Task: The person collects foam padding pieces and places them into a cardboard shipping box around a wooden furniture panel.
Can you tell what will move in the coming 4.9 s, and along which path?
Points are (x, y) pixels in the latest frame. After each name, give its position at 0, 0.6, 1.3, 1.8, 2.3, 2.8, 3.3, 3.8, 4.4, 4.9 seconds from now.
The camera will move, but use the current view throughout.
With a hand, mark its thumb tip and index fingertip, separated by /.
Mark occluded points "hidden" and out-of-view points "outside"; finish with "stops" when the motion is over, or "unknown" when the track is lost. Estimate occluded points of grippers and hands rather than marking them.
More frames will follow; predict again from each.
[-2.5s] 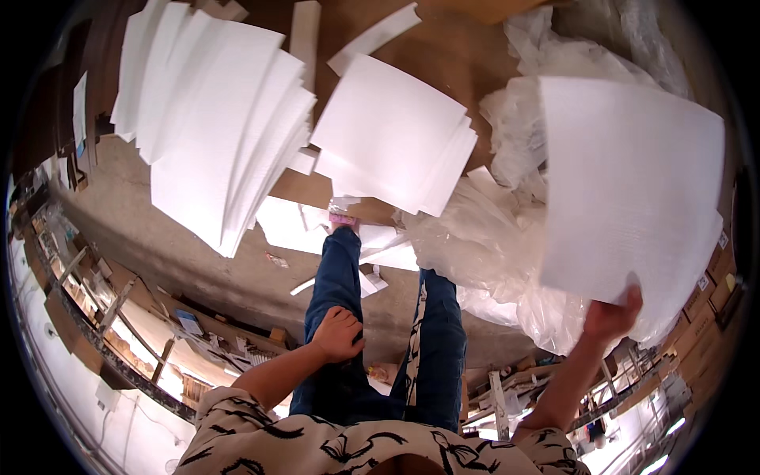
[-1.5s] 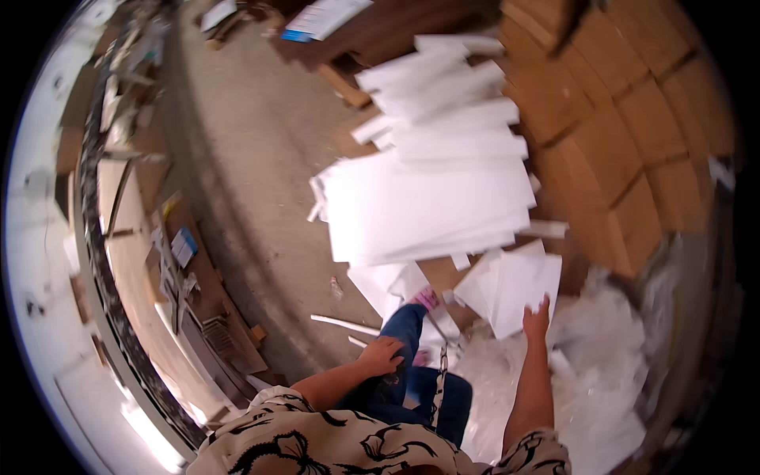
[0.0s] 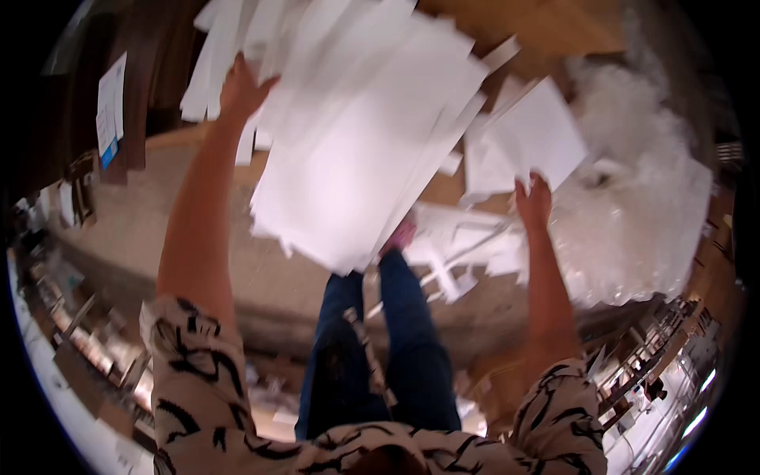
small square white foam sheet: (538, 134) (540, 138) (540, 138) (540, 138) (540, 138) (556, 138) (506, 239) hidden hidden hidden
large white foam sheet: (356, 160) (356, 160) (383, 140) (404, 172) (390, 217) (364, 253) (184, 309) (112, 360) (105, 370) (64, 294)
long thick white foam strip: hidden (306, 131) (296, 119) (229, 153) (270, 176) (282, 257) (173, 335) (141, 393) (128, 398) (73, 322)
left hand: (273, 74)/(238, 51) (307, 232)/(295, 195) (294, 230)/(284, 197) (287, 262)/(281, 227) (276, 299)/(284, 250) (300, 379)/(286, 315) (215, 387)/(220, 356) (160, 408)/(157, 387) (124, 386)/(127, 377) (75, 316)/(78, 311)
right hand: (511, 183)/(527, 173) (387, 207)/(401, 202) (359, 203)/(385, 196) (412, 238)/(408, 223) (509, 162)/(534, 127) (556, 159)/(568, 141) (332, 297)/(346, 271) (109, 330)/(122, 333) (102, 183)/(108, 179) (68, 183)/(72, 168)

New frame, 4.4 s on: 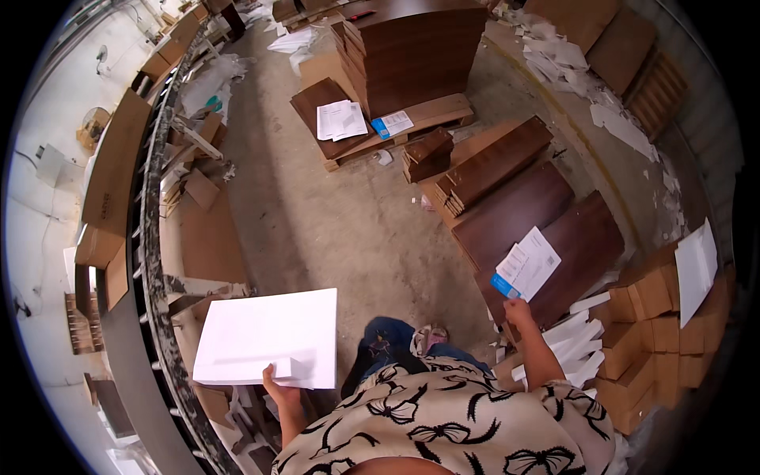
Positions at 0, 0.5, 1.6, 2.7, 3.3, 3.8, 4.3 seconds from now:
large white foam sheet: (271, 335) (281, 181) (324, 158) (254, 119) (84, 185) (87, 282) (72, 257)
long thick white foam strip: (243, 370) (244, 197) (280, 155) (227, 128) (84, 226) (98, 278) (81, 209)
long dark wooden board: (499, 160) (499, 160) (499, 148) hidden outside (94, 115) (89, 196)
short dark wooden board: hidden hidden (472, 180) hidden (275, 13) (128, 90) (96, 164)
left hand: (269, 369)/(275, 361) (262, 208)/(268, 210) (287, 169)/(291, 180) (262, 144)/(248, 150) (106, 209)/(106, 211) (100, 270)/(103, 283) (91, 205)/(90, 219)
right hand: (501, 302)/(503, 307) (431, 183)/(446, 185) (460, 180)/(484, 184) (466, 134)/(458, 140) (266, 22)/(279, 8) (136, 87)/(129, 85) (101, 152)/(93, 164)

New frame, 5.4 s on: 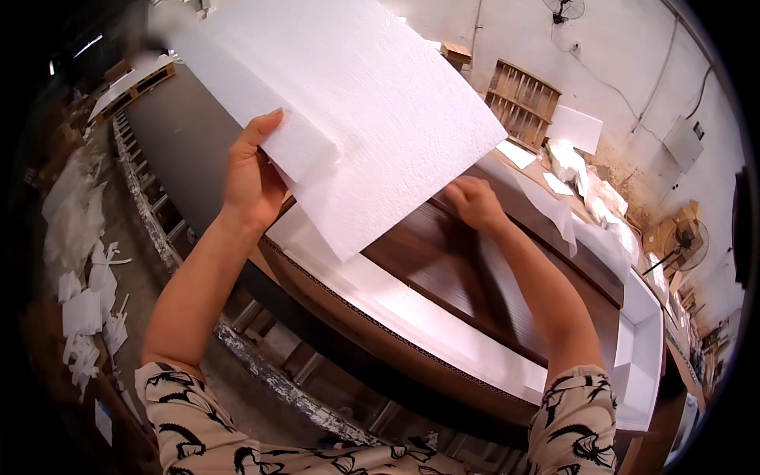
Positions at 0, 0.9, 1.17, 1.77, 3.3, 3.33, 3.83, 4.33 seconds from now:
large white foam sheet: (350, 113) (540, 201) (550, 227) (441, 126) (445, 143) (444, 141) (392, 118) (329, 123)
long thick white foam strip: (261, 113) (583, 229) (644, 235) (652, 346) (606, 338) stops
long dark wooden board: (522, 243) (559, 248) (572, 249) stops
left hand: (276, 111)/(293, 114) (500, 222)/(483, 205) (501, 233)/(484, 203) (392, 154)/(375, 129) (391, 169)/(372, 142) (389, 166)/(370, 140) (335, 155)/(319, 132) (280, 189)/(261, 167)
right hand: (451, 194)/(453, 182) (497, 283)/(533, 207) (546, 257)/(556, 214) (593, 374)/(606, 362) (590, 303)/(584, 299) (589, 302)/(583, 298) (587, 302)/(574, 295) (571, 302)/(569, 299)

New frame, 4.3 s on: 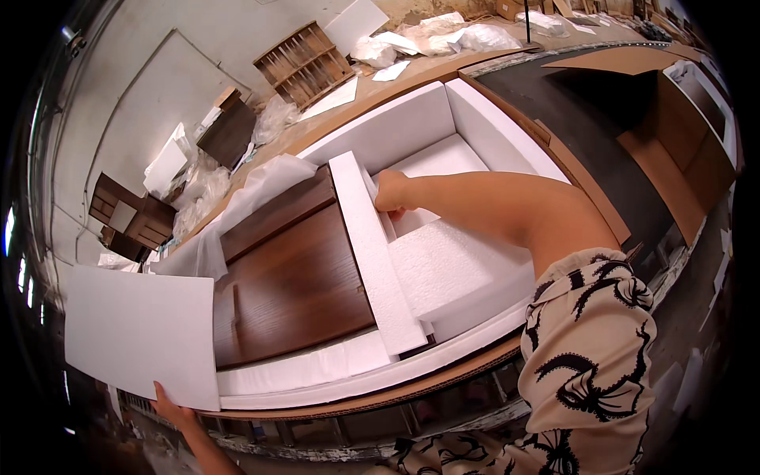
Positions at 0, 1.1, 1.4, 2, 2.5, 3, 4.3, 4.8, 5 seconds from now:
large white foam sheet: (142, 335) (147, 331) (147, 331) (144, 331) (147, 332) (203, 306) (192, 291) stops
long thick white foam strip: (374, 252) (362, 259) (362, 254) (365, 260) (356, 267) (359, 262) (355, 259) (370, 253) (373, 252)
left hand: (155, 379)/(151, 374) (158, 379)/(152, 374) (159, 377)/(154, 373) (159, 379)/(152, 374) (160, 377)/(153, 373) (186, 347)/(171, 338) (363, 251)/(359, 244) (360, 241)/(362, 243) (359, 240)/(362, 244)
right hand: (381, 207)/(381, 204) (355, 190)/(368, 173) (355, 203)/(374, 177) (363, 209)/(377, 167) (357, 216)/(377, 178) (356, 221)/(373, 168) (357, 214)/(373, 203) (365, 196)/(381, 203) (368, 198)/(384, 204)

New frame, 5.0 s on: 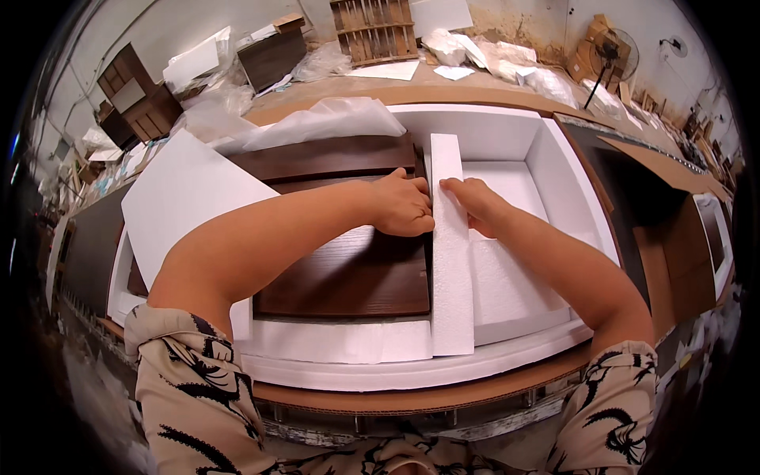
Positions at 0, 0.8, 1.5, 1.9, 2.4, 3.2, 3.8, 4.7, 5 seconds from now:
long thick white foam strip: (451, 243) (459, 249) (460, 247) (451, 249) (447, 247) (428, 239) (381, 205) (224, 242) (239, 239)
thin white foam divider: hidden hidden hidden hidden hidden hidden (419, 207) (419, 245) (419, 250)
left hand: (426, 223)/(418, 227) (438, 228)/(426, 229) (440, 227)/(423, 227) (433, 228)/(418, 232) (429, 230)/(424, 226) (442, 237)/(398, 171) (385, 216)/(327, 161) (148, 191)/(152, 169) (168, 188)/(166, 168)
right hand: (443, 185)/(446, 196) (447, 186)/(453, 195) (450, 187)/(455, 195) (445, 188)/(447, 199) (444, 186)/(442, 195) (437, 183)/(424, 189) (415, 196)/(427, 203) (416, 214)/(423, 210) (418, 212)/(426, 201)

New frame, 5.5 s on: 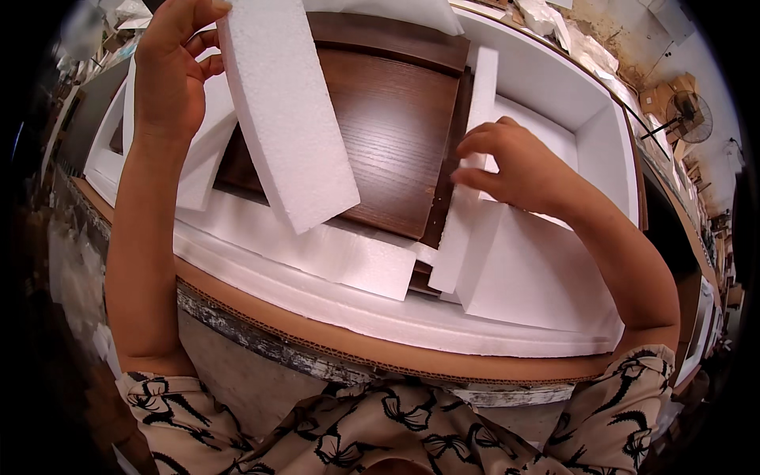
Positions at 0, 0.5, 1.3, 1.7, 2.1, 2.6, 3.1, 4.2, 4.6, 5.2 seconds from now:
long thick white foam strip: (285, 101) (277, 104) (244, 68) (212, 31) (212, 36) (189, 48) (217, 95) (218, 107) (229, 105) (229, 105)
short dark wooden board: (446, 178) (451, 164) (440, 149) (420, 149) (389, 153) (389, 153) (389, 153) (389, 153) (371, 141) (361, 132)
thin white foam divider: (467, 172) (450, 143) (450, 143) (450, 143) (450, 143) (410, 160) (398, 160) (382, 155) (367, 150) (367, 150)
left hand: (196, 2)/outside (189, 5)/outside (136, 12)/(148, 2) (153, 16)/(156, 6) (168, 19)/(160, 9) (159, 40)/(153, 19) (174, 60)/(198, 3) (216, 82)/(218, 48) (342, 251)/(359, 213) (337, 255)/(349, 205)
right hand: (465, 171)/(466, 153) (455, 254)/(460, 256) (422, 247)/(424, 245) (399, 253)/(407, 244) (530, 130)/(546, 112) (423, 135)/(427, 131) (423, 161)/(444, 103) (393, 146)/(423, 127) (382, 134)/(413, 109) (365, 183)/(376, 144)

